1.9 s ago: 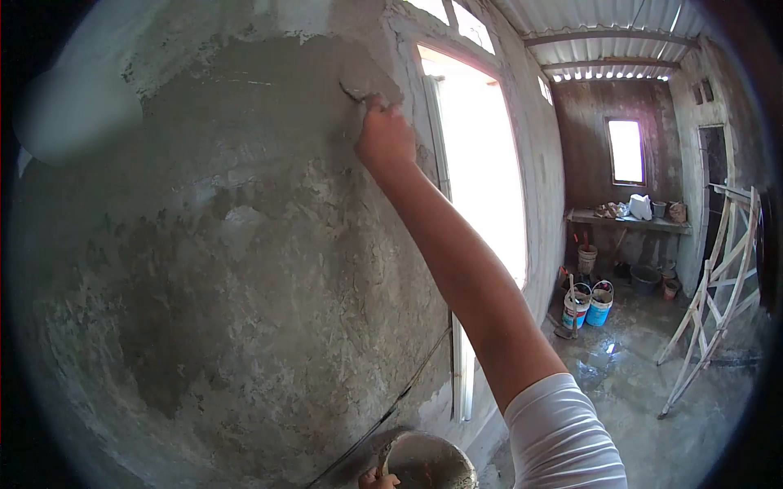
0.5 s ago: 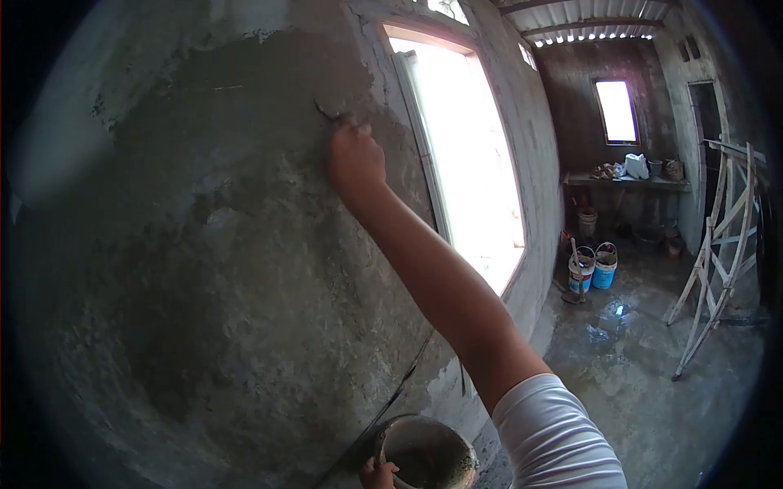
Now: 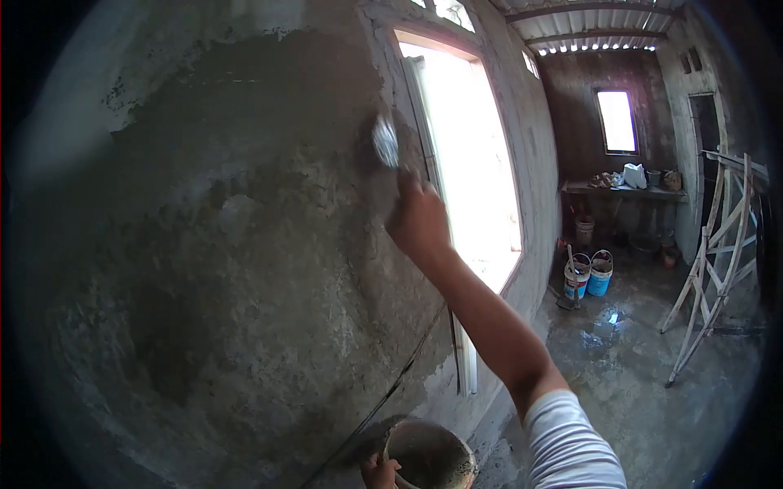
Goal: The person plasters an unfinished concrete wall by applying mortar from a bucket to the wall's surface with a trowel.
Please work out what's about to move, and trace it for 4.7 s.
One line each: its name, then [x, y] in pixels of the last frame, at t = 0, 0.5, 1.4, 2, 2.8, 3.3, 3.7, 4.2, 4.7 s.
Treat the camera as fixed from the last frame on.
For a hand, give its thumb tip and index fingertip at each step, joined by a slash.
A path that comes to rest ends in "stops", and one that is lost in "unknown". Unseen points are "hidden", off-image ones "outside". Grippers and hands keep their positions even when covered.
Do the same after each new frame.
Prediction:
pointed metal trowel: [387, 147] [398, 173] [500, 476] [503, 466] [478, 279] [390, 129] [399, 131] [391, 138] [417, 299]
mortar-stained bucket with yellow handle: [428, 457] [430, 470] [470, 476] [516, 441] [478, 435] [455, 451] stops
left hand: [396, 465]/[390, 459] [396, 475]/[391, 466] [438, 475]/[427, 474] [502, 433]/[503, 426] [445, 441]/[443, 438] [423, 461]/[419, 457] stops
right hand: [400, 215]/[410, 177] [408, 225]/[410, 205] outside [540, 459]/[536, 462] [536, 331]/[518, 314] [419, 182]/[414, 154] [423, 184]/[422, 157] [421, 193]/[418, 164] [476, 326]/[466, 305]

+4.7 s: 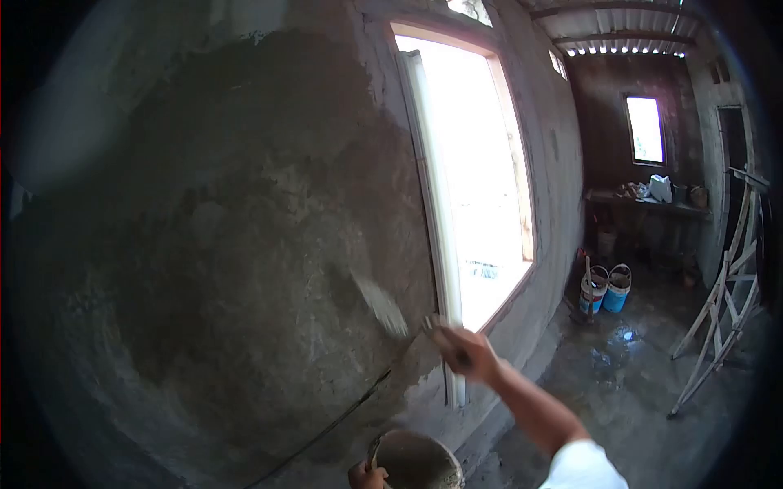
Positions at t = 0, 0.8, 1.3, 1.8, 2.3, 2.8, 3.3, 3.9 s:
pointed metal trowel: [387, 313] [483, 476] [496, 473] [495, 349] [384, 113] [382, 135] [384, 220] [311, 226]
mortar-stained bucket with yellow handle: [416, 465] [474, 473] [496, 468] [461, 454] [409, 473] [392, 466] [404, 468] [403, 476]
left hand: [381, 470]/[380, 465] [449, 466]/[441, 465] [463, 463]/[461, 459] [423, 461]/[421, 454] [375, 480]/[372, 470] [351, 461]/[356, 472] [365, 466]/[369, 471] [366, 484]/[366, 481]
right hand: [449, 348]/[438, 325] [513, 479]/[500, 476] [547, 478]/[524, 476] [553, 395]/[524, 377] [412, 174]/[412, 144] [409, 195]/[411, 164] [419, 271]/[415, 238] [379, 280]/[363, 242]

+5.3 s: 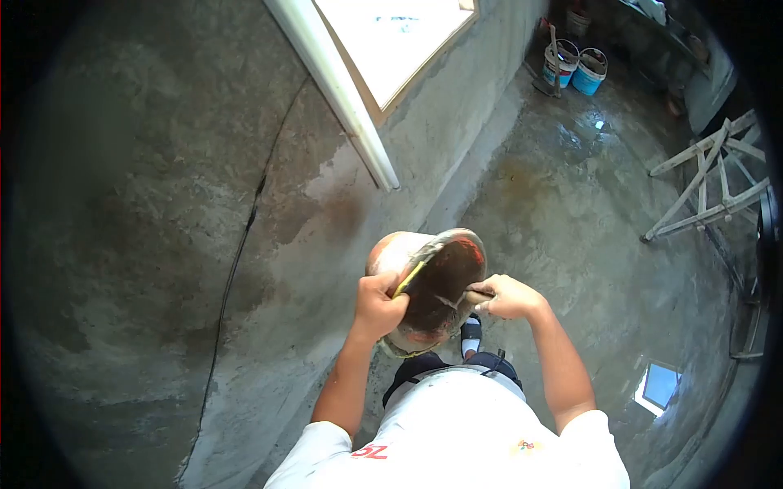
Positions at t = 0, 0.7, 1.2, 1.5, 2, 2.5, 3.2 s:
pointed metal trowel: [445, 300] [487, 283] [296, 115] hidden outside hidden [245, 108]
mortar-stained bucket with yellow handle: [428, 290] [452, 281] [391, 287] [365, 293] [353, 278] [343, 275] [352, 273]
left hand: [400, 294]/[391, 297] [404, 291]/[392, 290] [356, 297]/[347, 301] [331, 300]/[327, 299] [319, 293]/[315, 288] [312, 291]/[307, 283] [317, 296]/[314, 282]
right hand: [483, 309]/[471, 292] [549, 319]/[517, 302] [448, 198]/[388, 149] unknown

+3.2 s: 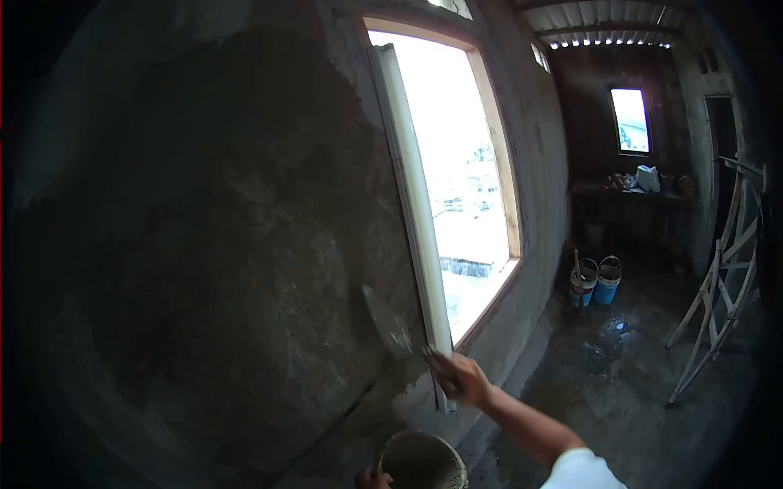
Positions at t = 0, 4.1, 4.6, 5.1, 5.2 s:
pointed metal trowel: [394, 330] hidden hidden hidden [573, 464]
mortar-stained bucket with yellow handle: [421, 463] hidden hidden hidden outside

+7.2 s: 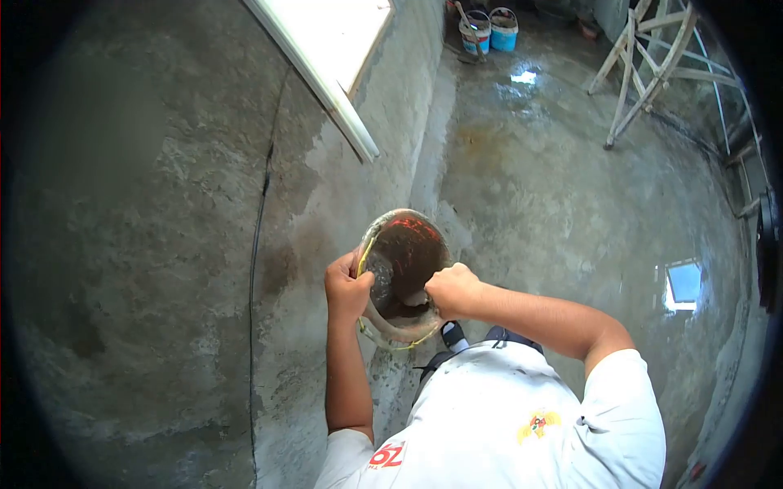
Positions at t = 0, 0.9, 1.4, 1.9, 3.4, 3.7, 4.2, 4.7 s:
pointed metal trowel: [414, 297] [471, 212] [339, 73] hidden [51, 134] [308, 159] hidden hidden
mortar-stained bucket with yellow handle: [403, 278] [433, 227] [408, 209] [372, 198] [389, 225] [428, 237] hidden hidden
left hand: [370, 276]/[361, 277] [387, 247]/[379, 242] [368, 233]/[359, 229] [343, 215]/[339, 214] [363, 242]/[356, 246] [404, 264]/[397, 270] unknown
right hand: [446, 302]/[446, 294] [549, 224]/[528, 242] [456, 80]/[424, 107] outside [131, 128]/[105, 95] [420, 173]/[392, 137] unknown

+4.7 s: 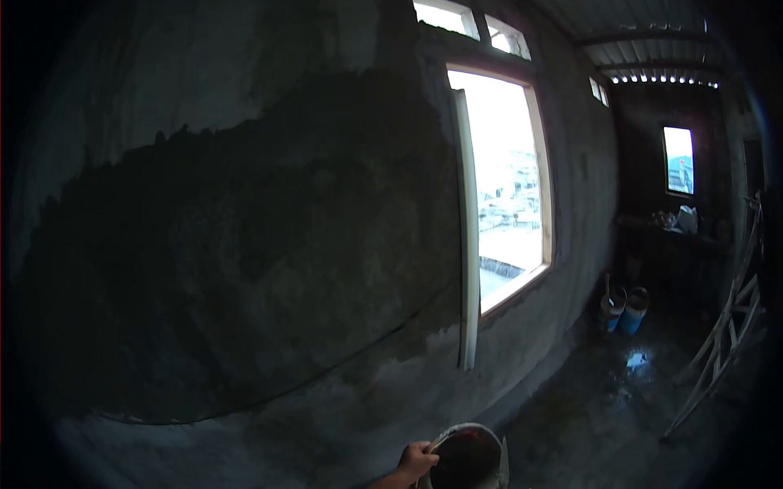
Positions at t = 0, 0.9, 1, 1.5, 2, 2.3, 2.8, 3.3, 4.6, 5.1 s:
pointed metal trowel: hidden [371, 479] [368, 479] [384, 431] [290, 215] [258, 130] [253, 127] [179, 144] [176, 159] [155, 175]
mortar-stained bucket with yellow handle: hidden [365, 460] [368, 462] [354, 441] [322, 444] [302, 441] [295, 439] [287, 445] [272, 452] [280, 449]

